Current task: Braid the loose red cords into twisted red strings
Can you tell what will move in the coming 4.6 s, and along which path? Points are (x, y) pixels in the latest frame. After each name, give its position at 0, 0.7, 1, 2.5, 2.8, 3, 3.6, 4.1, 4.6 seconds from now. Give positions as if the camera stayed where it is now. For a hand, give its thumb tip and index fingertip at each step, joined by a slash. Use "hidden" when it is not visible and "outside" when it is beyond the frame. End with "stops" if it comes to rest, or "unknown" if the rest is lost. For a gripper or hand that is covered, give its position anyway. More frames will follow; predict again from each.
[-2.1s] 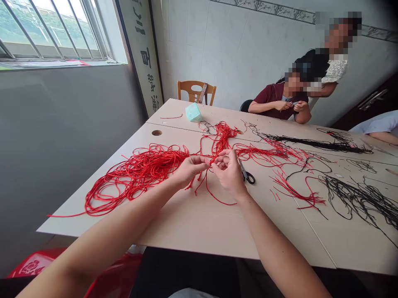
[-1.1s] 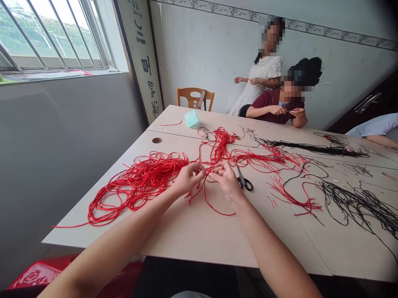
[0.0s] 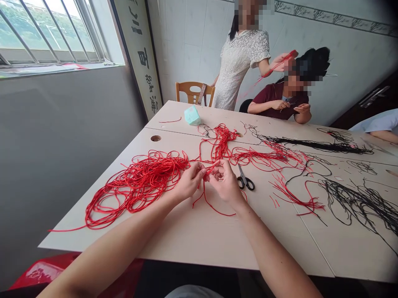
right hand: (211, 175)/(215, 166) (217, 171)/(223, 164) (213, 171)/(215, 166) (213, 172)/(210, 174) (221, 167)/(217, 169) (216, 170)/(213, 172) (214, 170)/(211, 173) (211, 165)/(209, 168) (221, 137)/(219, 144)

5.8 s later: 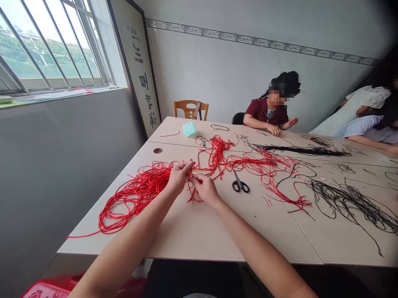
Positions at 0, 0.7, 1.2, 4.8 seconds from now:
short braided red cord: (192, 175) (189, 176) (191, 162) hidden
left hand: (192, 162)/(193, 163) (194, 163)/(195, 165) (190, 157)/(190, 157) (226, 136)/(226, 144)
right hand: (193, 178)/(192, 181) (194, 197)/(192, 193) (193, 164)/(195, 168) (275, 130)/(273, 130)

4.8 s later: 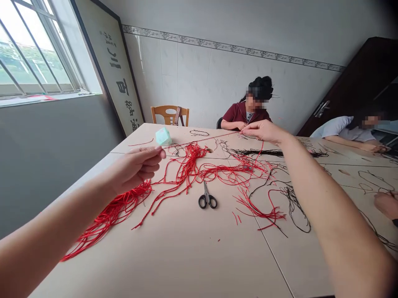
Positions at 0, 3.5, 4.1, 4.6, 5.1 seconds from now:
long twisted red string: (205, 138) (217, 125) (213, 126) (167, 126) (167, 127)
left hand: (162, 151)/(162, 161) (159, 142)/(159, 149) (153, 140)/(149, 146) (90, 78)/(93, 81) (148, 80)/(153, 91)

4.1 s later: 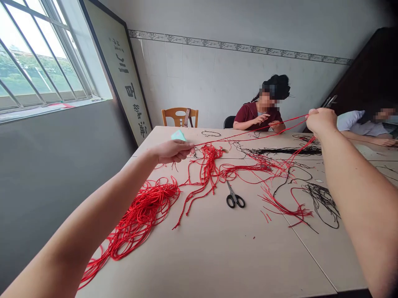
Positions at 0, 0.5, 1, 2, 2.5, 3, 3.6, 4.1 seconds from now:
long twisted red string: (255, 130) (201, 130) (225, 134) (305, 106) (218, 161) hidden hidden hidden
thin loose red cord: hidden hidden hidden hidden hidden hidden (233, 167) (278, 94)
left hand: (193, 144)/(190, 151) (153, 92)/(163, 95) (211, 92)/(221, 103) (185, 228)/(190, 231) unknown

